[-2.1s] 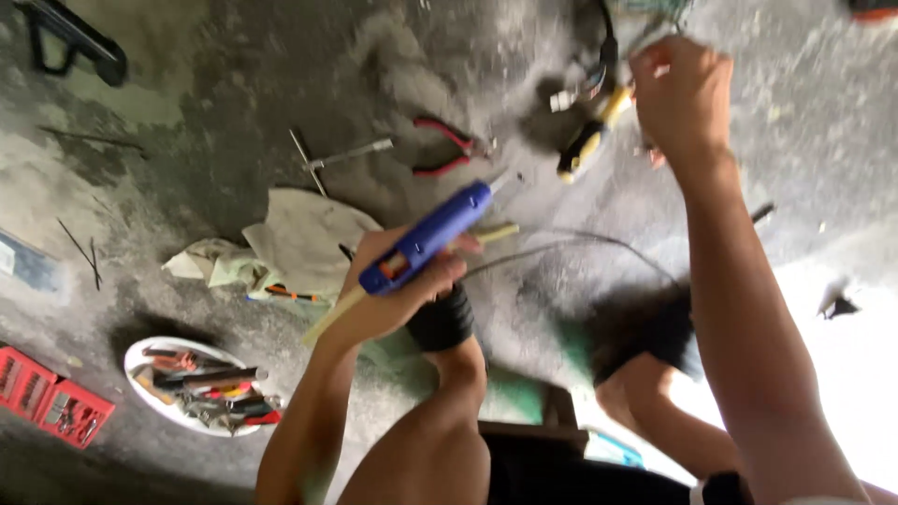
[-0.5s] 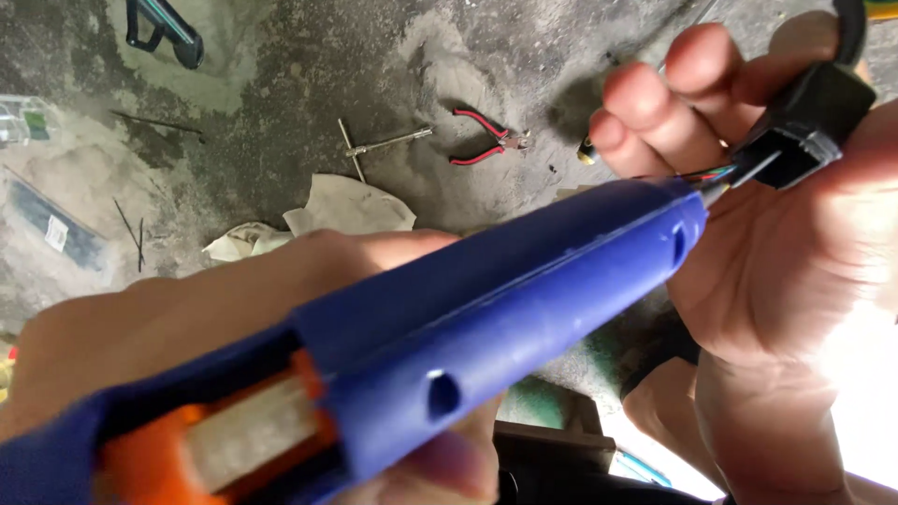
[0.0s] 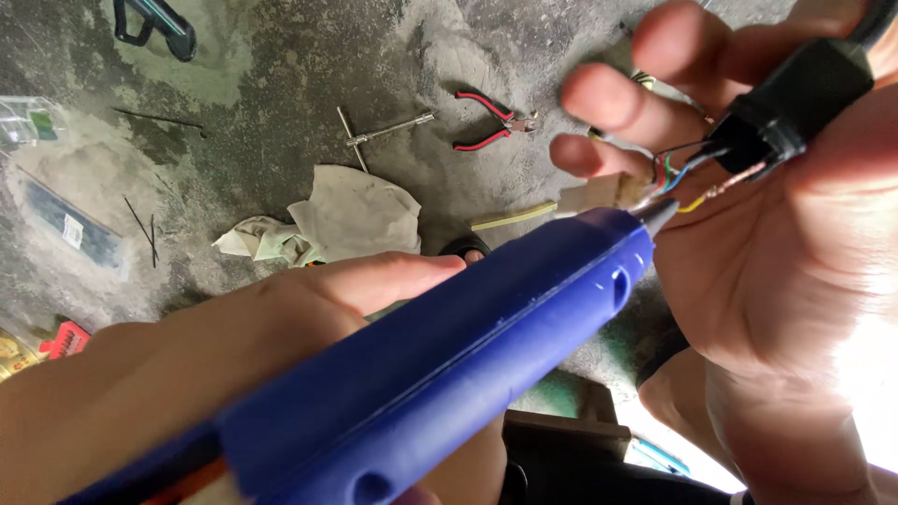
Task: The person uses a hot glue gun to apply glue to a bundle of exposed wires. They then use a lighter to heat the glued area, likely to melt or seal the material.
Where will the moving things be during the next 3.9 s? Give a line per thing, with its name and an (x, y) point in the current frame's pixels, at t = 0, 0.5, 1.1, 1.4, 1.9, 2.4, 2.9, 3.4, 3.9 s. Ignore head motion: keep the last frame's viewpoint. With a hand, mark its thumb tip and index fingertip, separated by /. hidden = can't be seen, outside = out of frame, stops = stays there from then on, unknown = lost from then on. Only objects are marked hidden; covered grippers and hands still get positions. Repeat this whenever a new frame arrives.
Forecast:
blue hot glue gun: hidden (595, 235) (562, 130) (554, 140) (525, 123) (209, 143) (127, 121) (221, 162) (305, 160)
wire bundle with white connector: (716, 157) hidden hidden hidden hidden (511, 54) (511, 38) (553, 69) (572, 141)
right hand: outside/(822, 85) outside/(799, 43) (641, 74)/(665, 5) (598, 98)/(643, 19) (587, 127)/outside (574, 149)/(611, 18) (624, 38)/outside (603, 76)/(631, 29) (635, 132)/(649, 110)

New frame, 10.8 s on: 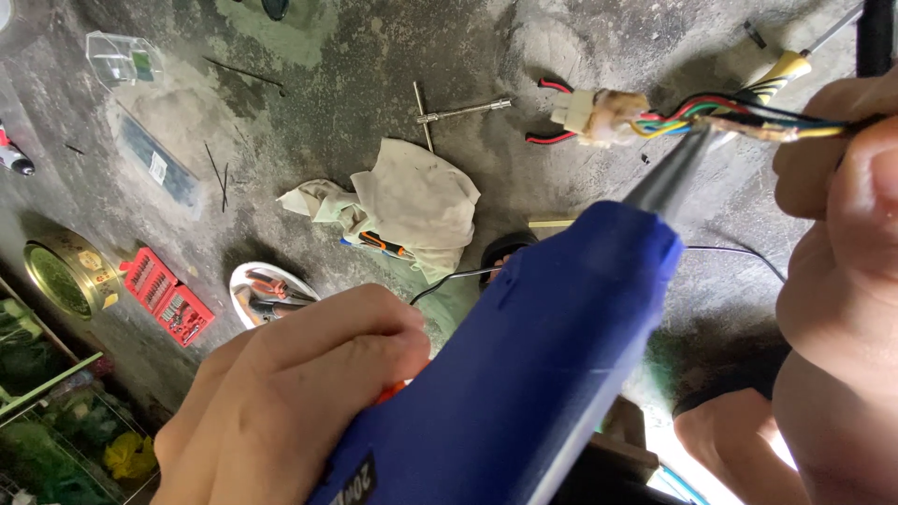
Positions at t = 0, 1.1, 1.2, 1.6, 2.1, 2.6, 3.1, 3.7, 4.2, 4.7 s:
blue hot glue gun: (526, 386) (483, 385) (454, 386) (412, 414) (456, 443) (449, 433) (466, 341) (551, 347) (549, 351) (553, 341)
wire bundle with white connector: (751, 119) (746, 128) (746, 128) (770, 183) (772, 278) (763, 299) (813, 385) (875, 425) (867, 426) (860, 424)
left hand: (415, 391)/(405, 346) (403, 406)/(380, 342) (385, 410)/(377, 352) (455, 350)/(410, 334) (414, 434)/(414, 385) (479, 422)/(437, 378) (438, 400)/(439, 381) (509, 404)/(508, 363) (506, 396)/(506, 331) (528, 400)/(506, 360)
right hand: (858, 181)/(819, 171) (866, 178)/(814, 193) (871, 185)/(818, 206) (854, 196)/(811, 222) (845, 325)/(870, 316) (797, 332)/(881, 331) (886, 398)/outside outside outside outside

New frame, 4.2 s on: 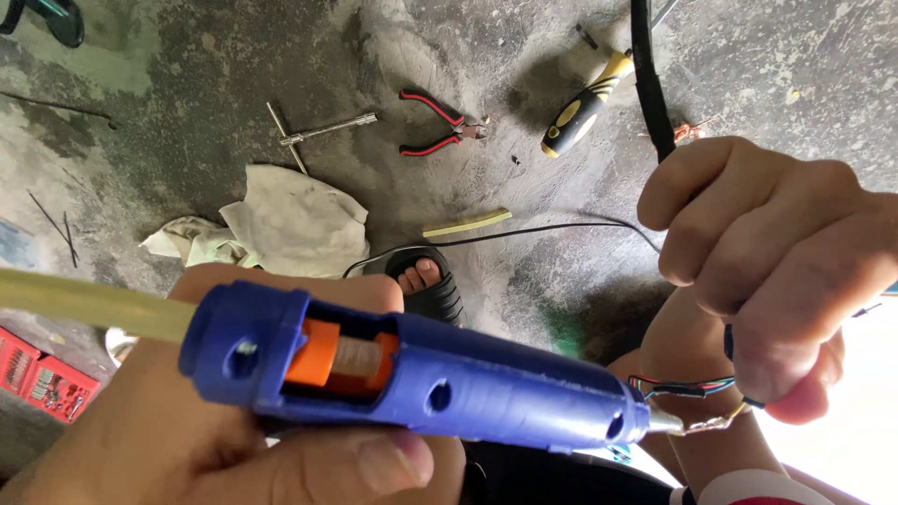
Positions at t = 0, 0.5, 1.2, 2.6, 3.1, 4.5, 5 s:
blue hot glue gun: (428, 382) (426, 374) (447, 361) (447, 328) (443, 329) (409, 347) (355, 399)
wire bundle with white connector: (702, 390) (697, 388) (696, 383) (697, 383) (693, 386) (671, 362) (649, 344)
left hand: (386, 446)/(383, 370) (403, 450)/(383, 405) (416, 446)/(404, 386) (401, 403)/(432, 375) (402, 406)/(433, 379) (381, 433)/(403, 344) (349, 426)/(359, 321)
right hand: (818, 421)/(754, 363) (810, 409)/(746, 359) (801, 413)/(745, 357) (785, 420)/(735, 358) (778, 424)/(729, 362) (751, 382)/(712, 327) (729, 359)/(696, 316)

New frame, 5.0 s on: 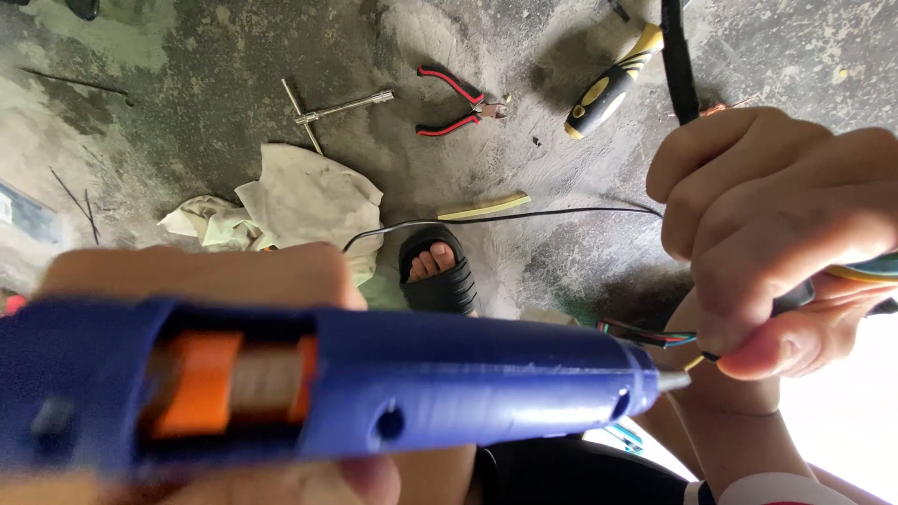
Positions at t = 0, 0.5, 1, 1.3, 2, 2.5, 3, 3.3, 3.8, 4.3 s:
blue hot glue gun: (351, 389) (337, 449) (346, 437) (347, 439) (392, 341) (399, 340) (385, 330) (382, 333) (389, 345) (378, 339)
wire bundle with white connector: (671, 341) (630, 320) (626, 310) (626, 303) (650, 355) (652, 361) (651, 364) (651, 364) (656, 362) (672, 346)
left hand: (344, 416)/(358, 307) (294, 478)/(308, 413) (261, 491)/(316, 413) (283, 499)/(297, 409) (346, 426)/(350, 292) (352, 426)/(346, 287) (344, 410)/(326, 283) (338, 425)/(345, 290) (342, 433)/(354, 289) (330, 435)/(344, 277)
right hand: (761, 360)/(725, 312) (721, 359)/(699, 319) (707, 356)/(687, 312) (700, 343)/(688, 304) (733, 402)/(697, 348) (730, 414)/(691, 354) (731, 408)/(694, 357) (733, 407)/(695, 357) (753, 393)/(708, 352) (758, 368)/(743, 320)

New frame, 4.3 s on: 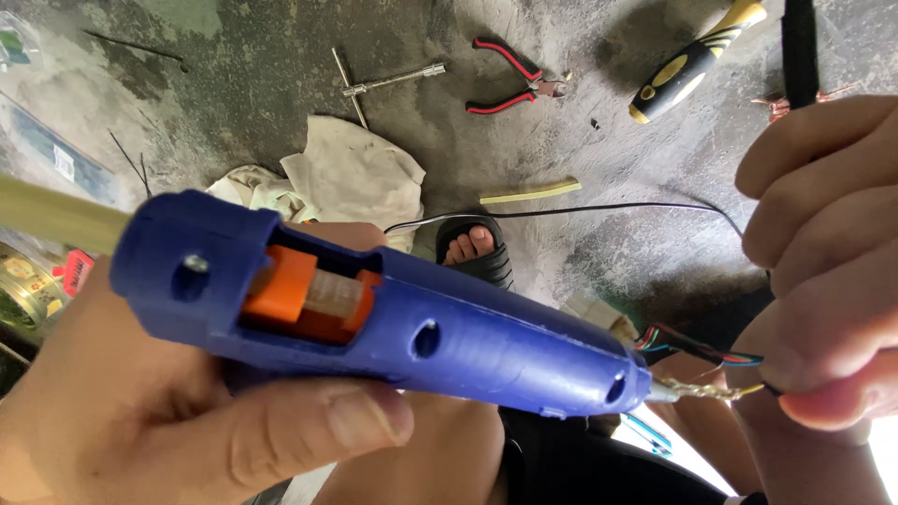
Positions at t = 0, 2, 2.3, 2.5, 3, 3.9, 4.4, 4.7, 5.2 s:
blue hot glue gun: (407, 325) (597, 463) (541, 491) (507, 504) outside outside (513, 504) outside outside
wire bundle with white connector: (723, 359) hidden (758, 128) (730, 159) (733, 174) (735, 168) (730, 159) stops
left hand: (352, 421)/(376, 257) (392, 400)/(367, 383) (382, 397)/(365, 405) (374, 405)/(349, 430) (370, 403)/(357, 439) (371, 405)/(357, 449) (359, 411)/(343, 449) (378, 416)/(361, 454) (410, 424)/(366, 479)

